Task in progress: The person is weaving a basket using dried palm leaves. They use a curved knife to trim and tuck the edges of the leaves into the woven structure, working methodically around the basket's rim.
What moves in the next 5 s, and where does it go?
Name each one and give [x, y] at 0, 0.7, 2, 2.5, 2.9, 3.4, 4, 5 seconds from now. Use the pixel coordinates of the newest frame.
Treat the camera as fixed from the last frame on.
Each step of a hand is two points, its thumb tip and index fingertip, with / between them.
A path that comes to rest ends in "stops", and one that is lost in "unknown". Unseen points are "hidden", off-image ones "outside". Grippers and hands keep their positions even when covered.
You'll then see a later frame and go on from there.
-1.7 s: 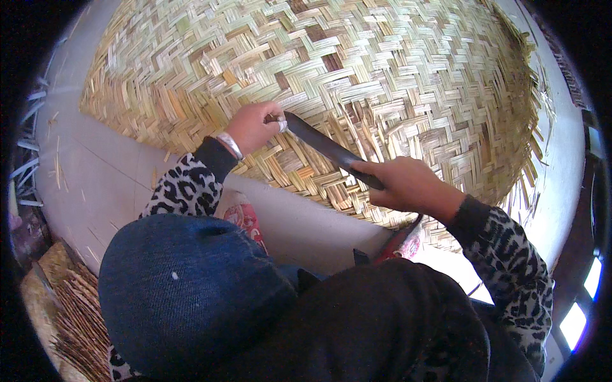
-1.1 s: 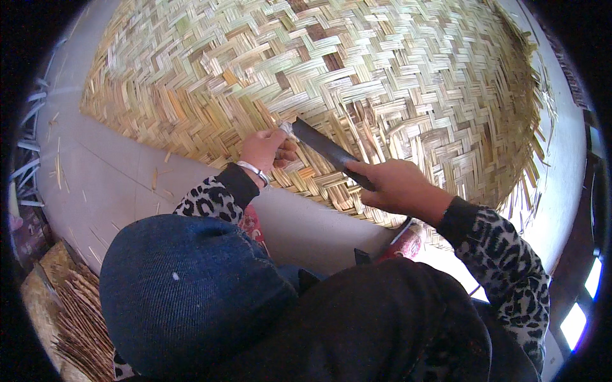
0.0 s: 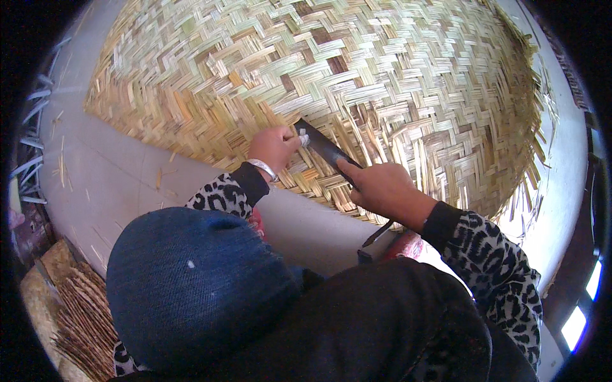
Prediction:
curved knife: [331, 153] [307, 63] [225, 97] [455, 51] [515, 197] [481, 254] [483, 290] [527, 257]
long tan leaf strip: hidden hidden hidden hidden hidden [494, 278] [494, 278] [516, 236]
left hand: [299, 138]/[290, 145] [297, 135]/[290, 141] [322, 158]/[318, 155] [214, 225]/[213, 220] [181, 208]/[179, 201] [294, 42]/[291, 41] [354, 115]/[354, 105] [495, 188]/[486, 184]
right hand: [359, 192]/[347, 165] [384, 150]/[356, 92] [274, 111]/[244, 91] [493, 109]/[488, 78] [500, 223]/[509, 214] [463, 275]/[466, 276] [468, 296]/[468, 297] [509, 259]/[509, 258]

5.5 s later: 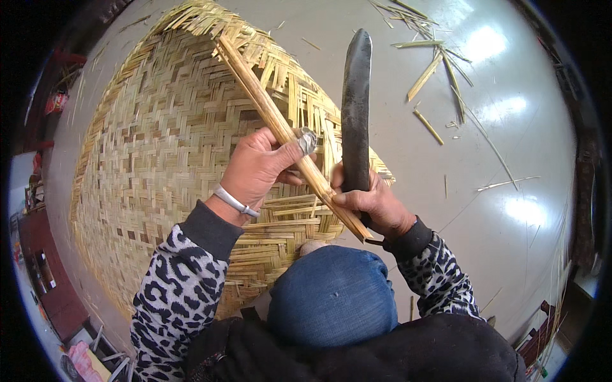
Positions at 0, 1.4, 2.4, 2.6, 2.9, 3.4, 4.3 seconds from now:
curved knife: [356, 134] [401, 68] [353, 91] [249, 146] [221, 152] [155, 212] [135, 313]
long tan leaf strip: [292, 143] [383, 80] [383, 80] [383, 80] [383, 80] [383, 80] hidden
short pale leaf strip: [424, 77] [424, 76] [353, 107] [255, 123] [190, 174] [134, 255] [137, 331]
left hand: [305, 139]/[307, 137] [260, 198]/[265, 199] [289, 157]/[291, 153] [284, 152]/[286, 155] [218, 171]/[225, 169] [116, 235]/[124, 228] [145, 317]/[148, 306]
right hand: [335, 199]/[334, 185] [410, 95]/[415, 96] [372, 147]/[372, 137] [315, 189]/[312, 171] [256, 208]/[255, 196] [197, 256]/[198, 243] [158, 329]/[162, 318]

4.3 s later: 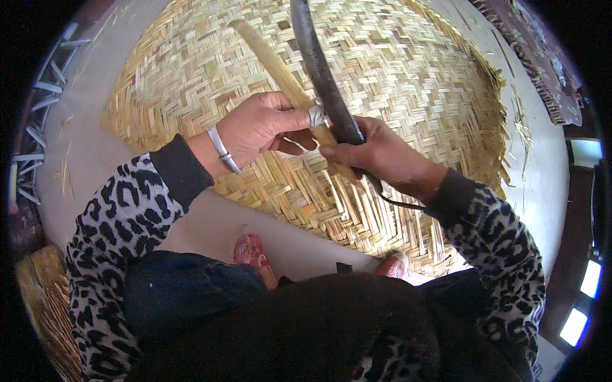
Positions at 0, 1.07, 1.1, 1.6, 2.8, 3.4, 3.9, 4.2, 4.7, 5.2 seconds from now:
curved knife: [328, 91] [410, 152] [409, 151] [398, 150] [378, 158] [325, 177] [255, 150] [251, 140] [252, 141] [261, 144]
short pale leaf strip: [294, 93] [197, 129] [195, 129] [203, 131] [231, 137] [235, 138] [231, 125] [230, 126] hidden hidden
left hand: [306, 108]/[313, 111] [219, 147]/[217, 145] [217, 147]/[216, 144] [222, 147]/[220, 146] [246, 159]/[239, 165] [233, 136]/[234, 140] [224, 104]/[224, 108] [226, 111]/[224, 114] [223, 132]/[221, 133] [250, 198]/[251, 194]
right hand: [326, 151]/[321, 148] [389, 211]/[390, 215] [389, 210]/[390, 215] [383, 207]/[385, 214] [372, 215]/[373, 220] [350, 211]/[354, 204] [288, 168]/[278, 151] [281, 154]/[274, 139] [278, 153]/[271, 141] [286, 160]/[281, 143]

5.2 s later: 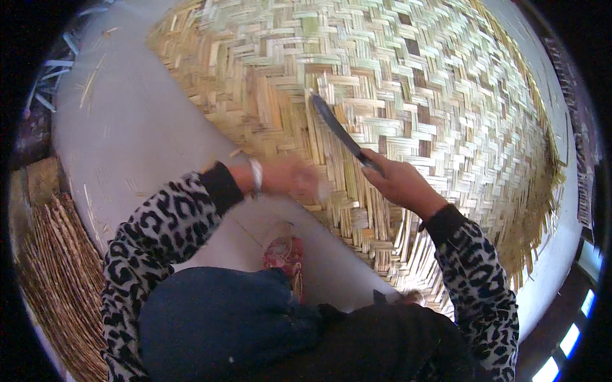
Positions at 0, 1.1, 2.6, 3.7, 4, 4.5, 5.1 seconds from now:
curved knife: [344, 137] [341, 159] [333, 152] [332, 169] [449, 133] [537, 273] [496, 268]
left hand: [312, 194]/[311, 188] [302, 119]/[300, 125] [314, 120]/[311, 132] [254, 78]/[263, 93] [351, 35]/[356, 49] [365, 45]/[363, 54] [474, 228]/[469, 222]
right hand: [368, 169]/[365, 144] [355, 199]/[348, 172] [340, 191]/[339, 165] [353, 217]/[348, 186] [438, 179]/[453, 146] [519, 296]/[533, 282] [473, 292]/[490, 280]

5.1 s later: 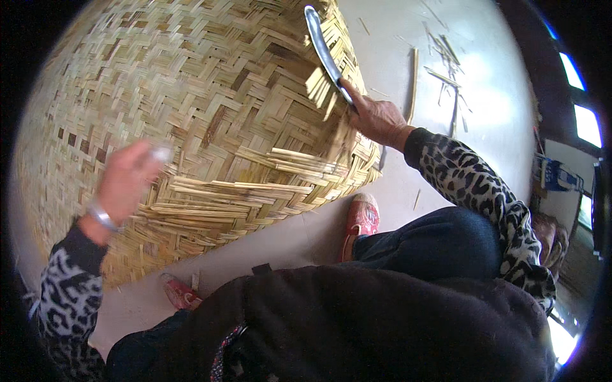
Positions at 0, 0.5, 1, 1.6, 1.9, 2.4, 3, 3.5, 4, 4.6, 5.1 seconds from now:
curved knife: [329, 62] [306, 78] [305, 134] [287, 117] [286, 116] [290, 117] [290, 120] [292, 122] [213, 120] [176, 257] [168, 257]
large woven leaf basket: [177, 124] [170, 150] [173, 154] [174, 137] [179, 140] [200, 149] [209, 147] [196, 95] [164, 132] stops
left hand: [151, 157]/[154, 154] [309, 172]/[290, 167] [309, 182]/[293, 176] [309, 177]/[309, 162] [290, 203]/[307, 177] [290, 199]/[307, 168] [296, 197]/[309, 168] [299, 194]/[311, 168] [145, 223]/[134, 216] [159, 207]/[165, 211] [157, 214]/[165, 214]
right hand: [350, 113]/[346, 79] [332, 120]/[322, 87] [352, 138]/[332, 119] [327, 130]/[307, 113] [330, 132]/[310, 112] [334, 131]/[315, 115] [338, 132]/[315, 116] [340, 134]/[312, 116] [255, 152]/[228, 122] [232, 262]/[203, 252] [208, 266]/[195, 251]

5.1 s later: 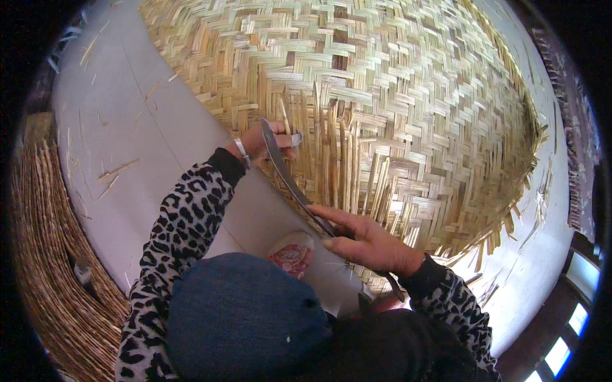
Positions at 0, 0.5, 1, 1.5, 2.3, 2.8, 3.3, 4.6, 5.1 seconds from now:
curved knife: [291, 183] [296, 184] [316, 177] [322, 168] [318, 160] [321, 159] [323, 162] [372, 193] [337, 182]
left hand: [299, 136]/[295, 142] [294, 131]/[294, 134] [292, 135]/[292, 140] [293, 132]/[294, 135] [300, 132]/[287, 140] [305, 140]/[290, 139] [309, 146]/[299, 149] [313, 126]/[307, 129] [309, 140]/[303, 146]
right hand: [327, 245]/[313, 213] [325, 229]/[310, 195] [333, 216]/[324, 190] [332, 205]/[332, 181] [322, 197]/[324, 170] [326, 193]/[329, 172] [326, 198]/[330, 174] [401, 245]/[382, 210] [354, 222]/[344, 195]

